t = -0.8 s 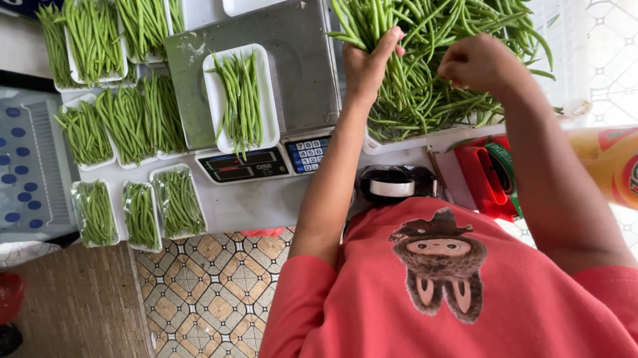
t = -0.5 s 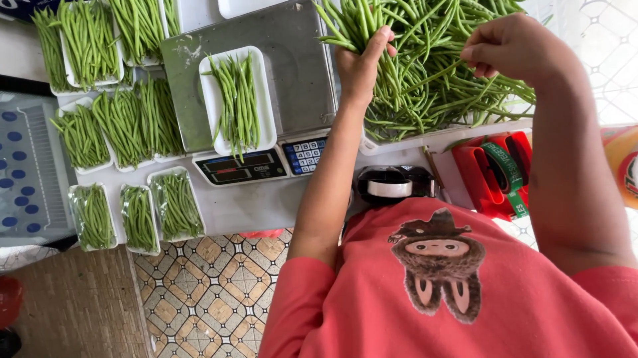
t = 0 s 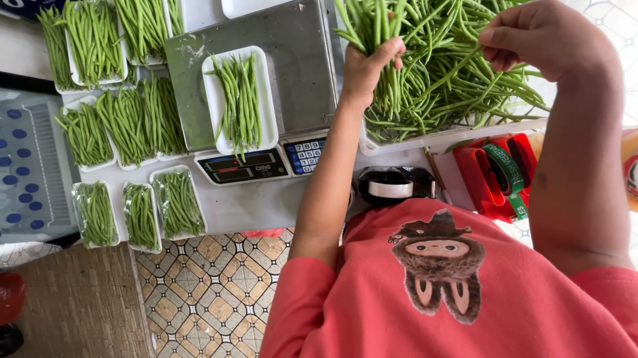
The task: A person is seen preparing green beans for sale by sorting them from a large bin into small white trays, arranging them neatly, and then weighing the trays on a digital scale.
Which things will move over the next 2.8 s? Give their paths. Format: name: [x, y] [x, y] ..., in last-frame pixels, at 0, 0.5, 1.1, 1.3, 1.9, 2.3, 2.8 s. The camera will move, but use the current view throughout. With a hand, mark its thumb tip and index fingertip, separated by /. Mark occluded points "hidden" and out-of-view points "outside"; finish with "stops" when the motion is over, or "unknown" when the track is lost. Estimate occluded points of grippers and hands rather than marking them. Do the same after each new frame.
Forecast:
bunch of green beans: [380, 42] [391, 49] [414, 55] [425, 59] [424, 93] [471, 83] [421, 106]
single green bean: [461, 64] [417, 33] hidden hidden hidden hidden hidden
left hand: [401, 44]/[398, 24] [417, 59]/[415, 30] [428, 45]/[423, 52] [428, 39]/[400, 21] [417, 63]/[405, 90] [421, 158]/[408, 146] [355, 174]/[356, 170]
right hand: [481, 37]/[480, 51] [428, 20]/[431, 24] [440, 35]/[392, 46] [417, 49]/[404, 60] [403, 107]/[401, 106] [456, 59]/[461, 60] [406, 94]/[417, 85]

